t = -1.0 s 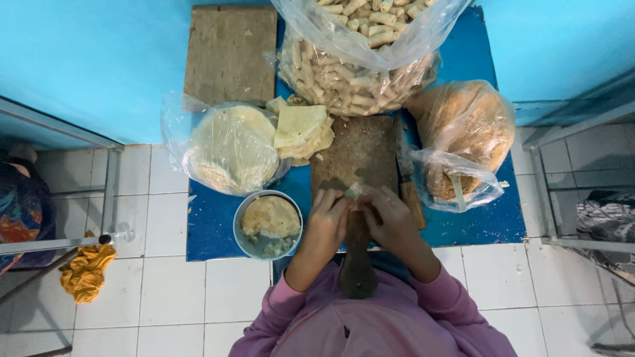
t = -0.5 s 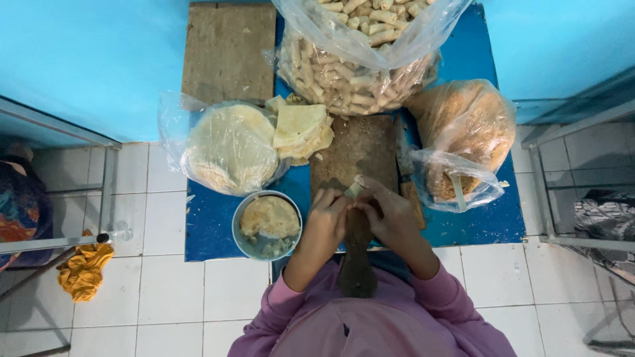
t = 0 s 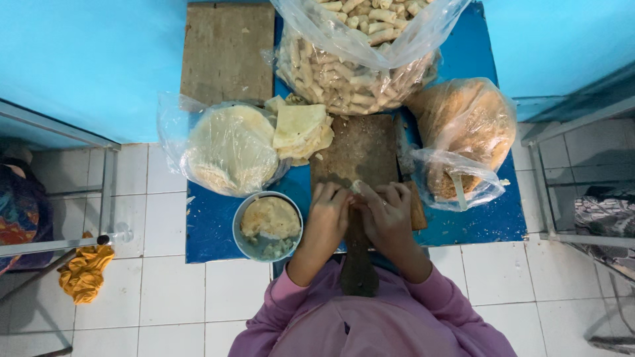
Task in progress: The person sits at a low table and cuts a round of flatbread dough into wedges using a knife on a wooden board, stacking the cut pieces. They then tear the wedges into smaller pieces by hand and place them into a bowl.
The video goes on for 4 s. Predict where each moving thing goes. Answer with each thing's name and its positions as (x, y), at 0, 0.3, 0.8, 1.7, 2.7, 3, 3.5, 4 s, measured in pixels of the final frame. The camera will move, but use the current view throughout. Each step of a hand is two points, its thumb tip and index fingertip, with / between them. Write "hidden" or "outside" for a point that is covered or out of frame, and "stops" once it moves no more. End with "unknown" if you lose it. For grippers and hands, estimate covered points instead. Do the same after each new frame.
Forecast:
small rolled dough piece: (354, 190) (353, 186) (356, 176) hidden hidden hidden hidden hidden
small stack of dough wedges: hidden hidden hidden (292, 124) (342, 183) (342, 194) stops
left hand: (347, 199)/(348, 196) (344, 200)/(348, 190) (343, 206)/(341, 183) (340, 209)/(342, 195) (338, 200)/(341, 185) (340, 202)/(338, 198) (329, 206)/(325, 188) (338, 211)/(342, 200)
right hand: (361, 205)/(359, 184) (364, 197)/(358, 179) (366, 184)/(366, 167) (308, 140)/(273, 111) (356, 212)/(362, 182) (364, 204)/(369, 192) (367, 181)/(374, 153) (352, 211)/(357, 195)

